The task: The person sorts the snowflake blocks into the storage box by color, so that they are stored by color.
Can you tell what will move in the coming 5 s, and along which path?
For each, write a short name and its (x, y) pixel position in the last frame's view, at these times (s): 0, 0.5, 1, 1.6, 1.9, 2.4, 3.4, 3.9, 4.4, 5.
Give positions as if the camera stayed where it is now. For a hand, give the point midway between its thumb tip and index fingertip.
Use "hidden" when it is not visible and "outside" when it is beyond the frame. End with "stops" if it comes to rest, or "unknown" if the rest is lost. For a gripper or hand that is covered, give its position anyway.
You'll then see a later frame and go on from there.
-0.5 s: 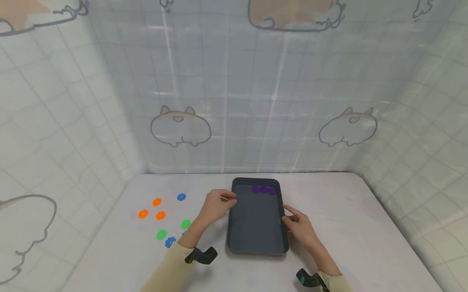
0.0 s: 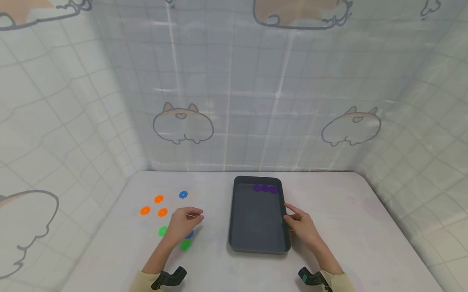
green snowflake block: (163, 231) (163, 231) (163, 231) (167, 229) (182, 221) (211, 209) (258, 194) (270, 191) (273, 192) (275, 195)
left hand: (195, 217) (162, 229) (152, 236) (157, 231) (172, 222) (203, 208) (251, 194) (263, 189) (266, 190) (268, 193)

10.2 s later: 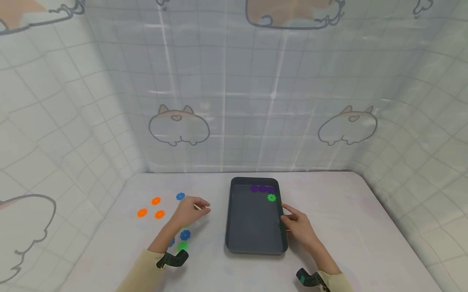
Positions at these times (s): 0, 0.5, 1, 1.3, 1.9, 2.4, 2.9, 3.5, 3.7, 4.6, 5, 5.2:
green snowflake block: (185, 223) (185, 223) (185, 223) (184, 222) (189, 222) (201, 220) (216, 212) (242, 204) (249, 201) (268, 193) stops
left hand: (203, 210) (183, 221) (177, 224) (177, 225) (180, 220) (193, 217) (209, 211) (233, 203) (242, 201) (261, 190) stops

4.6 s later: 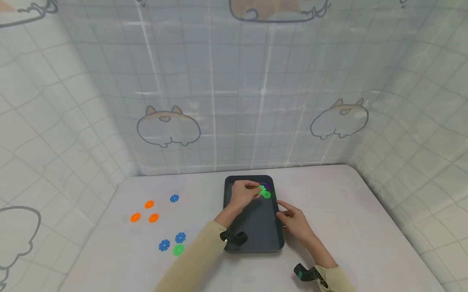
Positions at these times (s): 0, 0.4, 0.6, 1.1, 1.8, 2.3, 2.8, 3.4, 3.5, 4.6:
left hand: (255, 188) (253, 189) (252, 190) (250, 192) (250, 192) (250, 192) (250, 192) (250, 193) stops

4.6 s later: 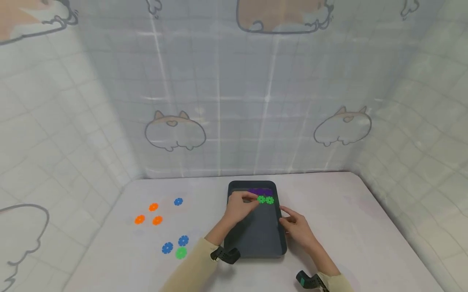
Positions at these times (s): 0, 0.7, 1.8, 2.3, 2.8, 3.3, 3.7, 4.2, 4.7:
green snowflake block: (181, 253) (181, 253) (181, 253) (181, 253) (181, 255) (183, 254) (186, 250) (202, 238) (224, 216)
left hand: (251, 201) (200, 216) (176, 251) (178, 257) (176, 260) (176, 259) (177, 254) (194, 239) (216, 218)

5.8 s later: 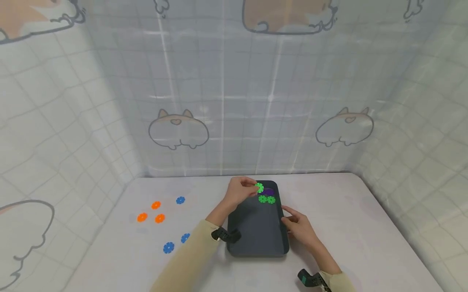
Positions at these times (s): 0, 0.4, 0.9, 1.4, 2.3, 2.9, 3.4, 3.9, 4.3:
green snowflake block: (260, 187) (260, 184) (258, 189) (257, 193) (256, 197) stops
left hand: (252, 187) (254, 184) (250, 187) (251, 192) (249, 195) (247, 196) stops

